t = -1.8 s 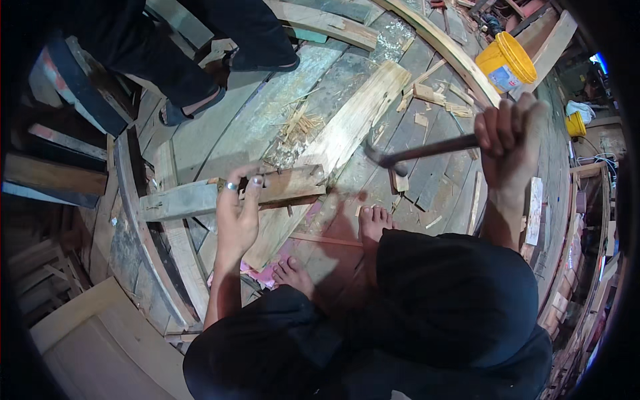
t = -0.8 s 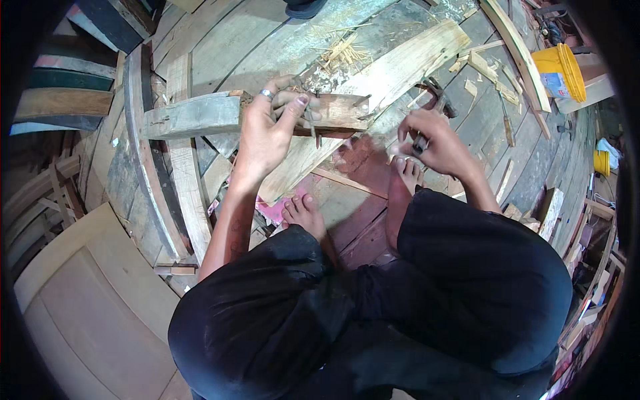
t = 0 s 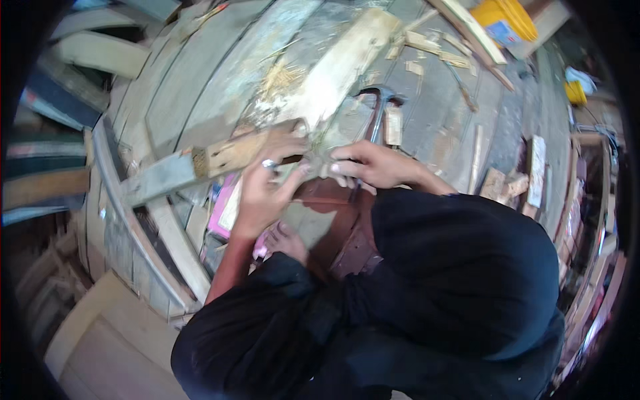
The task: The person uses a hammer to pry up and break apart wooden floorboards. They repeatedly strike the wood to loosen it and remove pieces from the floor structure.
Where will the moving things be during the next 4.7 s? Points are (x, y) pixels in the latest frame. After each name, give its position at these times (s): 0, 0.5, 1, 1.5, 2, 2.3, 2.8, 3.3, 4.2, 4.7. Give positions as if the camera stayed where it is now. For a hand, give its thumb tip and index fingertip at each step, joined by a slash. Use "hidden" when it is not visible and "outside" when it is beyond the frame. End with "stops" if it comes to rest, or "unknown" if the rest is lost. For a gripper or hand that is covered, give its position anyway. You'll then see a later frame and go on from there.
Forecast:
claw hammer: (376, 125) (376, 125) (376, 125) (376, 125) (376, 125) (376, 125) (370, 133) (404, 62) (348, 110) (387, 99)
notched gray wooden beam with nails: (212, 160) (212, 163) (214, 158) (212, 161) (212, 161) (212, 161) (209, 162) (207, 162) (207, 162) (212, 125)
rusty nail: (327, 162) (388, 151) (388, 154) (385, 157) hidden hidden hidden hidden hidden hidden
left hand: (303, 169)/(300, 149) (256, 165)/(243, 129) (265, 160)/(241, 125) (266, 162)/(246, 126) (266, 163)/(246, 124) (264, 160)/(248, 124) (259, 151)/(251, 126) (252, 147)/(244, 124) (211, 175)/(183, 141) (230, 125)/(214, 99)
right hand: (333, 169)/(336, 170) (401, 125)/(394, 122) (396, 126)/(393, 125) (395, 132)/(390, 133) (503, 24)/(505, 24) (379, 127)/(379, 109) (378, 154)/(365, 142) (447, 29)/(426, 17) (375, 26)/(358, 33) (419, 58)/(405, 63)

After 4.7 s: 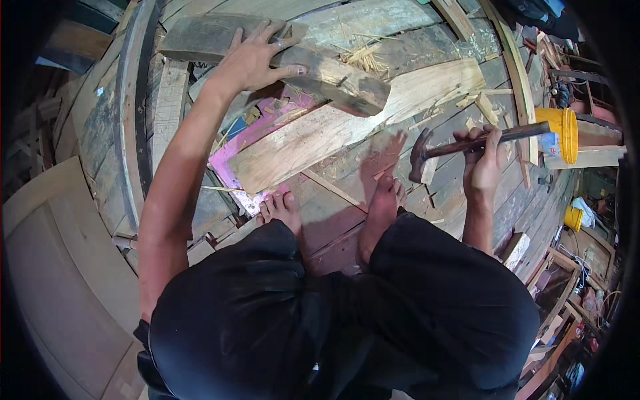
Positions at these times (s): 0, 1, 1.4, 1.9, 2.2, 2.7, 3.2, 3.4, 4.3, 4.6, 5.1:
claw hammer: (462, 146) (459, 148) (452, 179) (431, 174) (461, 138) (431, 139) (399, 148) (486, 134) (438, 130) (441, 131) (507, 147)
notched gray wooden beam with nails: (278, 60) (289, 54) (277, 87) (255, 106) (254, 76) (255, 76) (255, 76) (256, 77) (251, 76) stops
left hand: (297, 72)/(296, 37) (310, 75)/(314, 38) (287, 125)/(297, 82) (287, 137)/(303, 93) (300, 101)/(308, 57) (314, 100)/(303, 55) (312, 102)/(301, 57) (311, 104)/(300, 59) (308, 105)/(298, 57) stops
right hand: (497, 130)/(481, 124) (463, 147)/(455, 143) (473, 185)/(452, 173) (434, 192)/(427, 186) (457, 174)/(458, 155) (436, 176)/(442, 148) (426, 171)/(428, 147) (474, 174)/(480, 146) (443, 172)/(447, 141) (454, 170)/(464, 140) (466, 177)/(486, 145)

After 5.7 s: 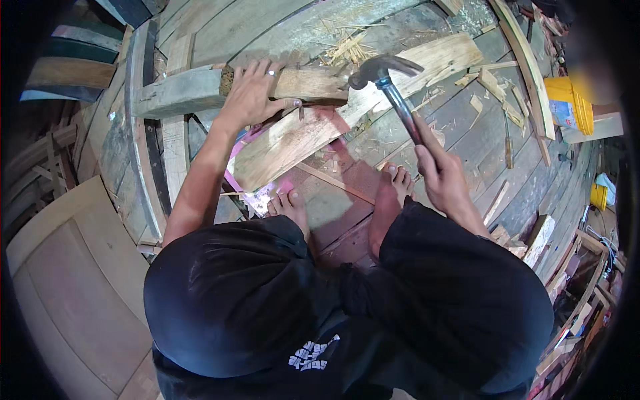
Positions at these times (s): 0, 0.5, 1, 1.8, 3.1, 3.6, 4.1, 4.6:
claw hammer: (405, 115) (438, 141) (434, 145) (435, 135) (389, 71) (361, 99) (340, 81) (343, 83)
notched gray wooden beam with nails: (238, 85) (215, 60) (173, 73) (259, 116) (233, 143) (221, 152) (179, 171) (220, 177)
wide pale wooden plank: (348, 108) (348, 108) (348, 108) (348, 108) (363, 116) (361, 130) (337, 115) (338, 125)
left hand: (296, 104)/(280, 62) (202, 5)/(205, 8) (150, 26)/(176, 35) (288, 123)/(263, 90) (229, 188)/(198, 144) (217, 198)/(188, 159) (192, 209)/(151, 183) (245, 213)/(198, 193)
right hand: (429, 143)/(429, 108) (444, 155)/(440, 140) (438, 163)/(435, 148) (443, 163)/(445, 141) (409, 89)/(410, 71) (363, 150)/(353, 111) (340, 140)/(331, 85) (347, 107)/(342, 91)

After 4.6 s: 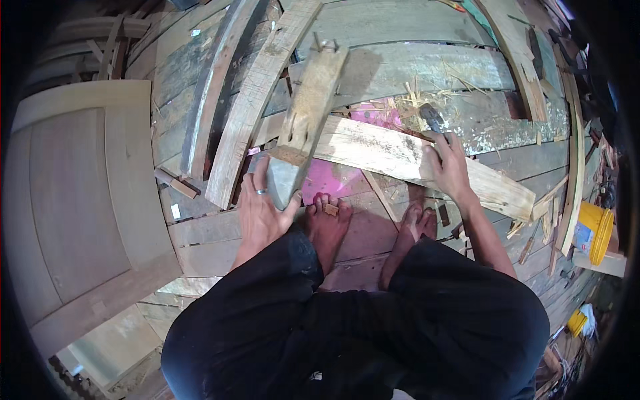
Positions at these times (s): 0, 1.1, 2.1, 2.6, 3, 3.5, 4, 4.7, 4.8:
claw hammer: (437, 128) (482, 15) (389, 89) (391, 90) (540, 25) (418, 70) (377, 83) (404, 35) outside
notched gray wooden beam with nails: (293, 150) (301, 145) stops
wide pale wooden plank: (420, 162) (341, 155) stops
left hand: (299, 195)/(264, 154) (309, 173)/(297, 152) (308, 171)/(296, 150) (312, 174)/(300, 150) stops
right hand: (430, 149)/(433, 133) (473, 3)/(452, 5) (390, 77)/(386, 51) (392, 88)/(387, 66) (518, 9)/outside (426, 90)/(419, 64) (390, 87)/(385, 70) (416, 50)/(407, 43) outside

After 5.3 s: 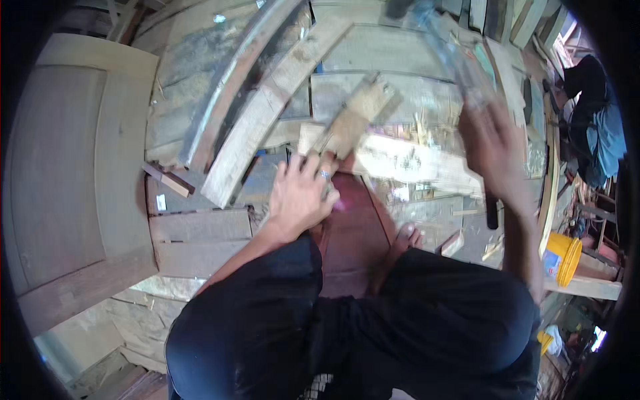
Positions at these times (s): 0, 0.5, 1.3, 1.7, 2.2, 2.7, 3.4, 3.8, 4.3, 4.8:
claw hammer: (462, 75) (451, 90) (562, 162) (528, 102) (460, 112) (438, 143) (478, 121) (488, 153) (556, 192) (547, 177)
notched gray wooden beam with nails: (322, 155) (324, 155) (326, 156) (330, 156) (329, 161) (328, 155) (335, 160) (338, 155) (336, 161) (334, 167)
left hand: (331, 190)/(327, 160) (332, 189)/(328, 158) (335, 192)/(327, 168) (337, 189)/(330, 163) (335, 190)/(330, 160) (336, 189)/(329, 160) (337, 183)/(323, 163) (342, 181)/(333, 163) (338, 171)/(322, 138) (337, 164)/(324, 141)
right hand: (471, 104)/(461, 82) (466, 115)/(458, 91) (577, 109)/(575, 86) (527, 120)/(523, 89) (469, 139)/(458, 126) (455, 157)/(447, 135) (484, 154)/(467, 166) (493, 156)/(472, 145) (565, 191)/(528, 160) (566, 175)/(529, 156)

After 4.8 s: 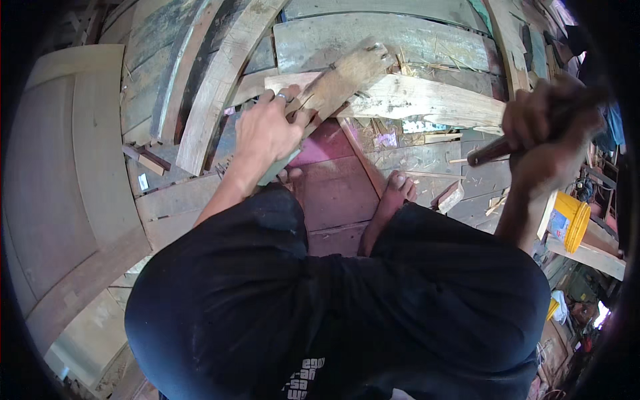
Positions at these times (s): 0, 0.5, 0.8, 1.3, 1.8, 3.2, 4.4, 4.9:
claw hammer: (560, 115) (541, 107) (455, 122) (562, 136) (552, 120) (418, 90) (428, 121) (456, 143)
notched gray wooden beam with nails: (303, 115) (305, 111) (303, 113) (303, 110) (306, 112) (311, 111) (295, 128) (259, 98)
left hand: (304, 111)/(290, 89) (306, 111)/(287, 99) (308, 103)/(285, 103) (304, 99)/(276, 102) (306, 105)/(280, 101) (307, 89)/(278, 100) (282, 173)/(277, 120) (251, 120)/(231, 89)
right hand: (584, 116)/(534, 86) (544, 106)/(511, 104) (473, 104)/(455, 108) (591, 108)/(553, 101) (579, 94)/(531, 90) (439, 115)/(433, 123) (431, 136)/(418, 151) (450, 155)/(444, 168)

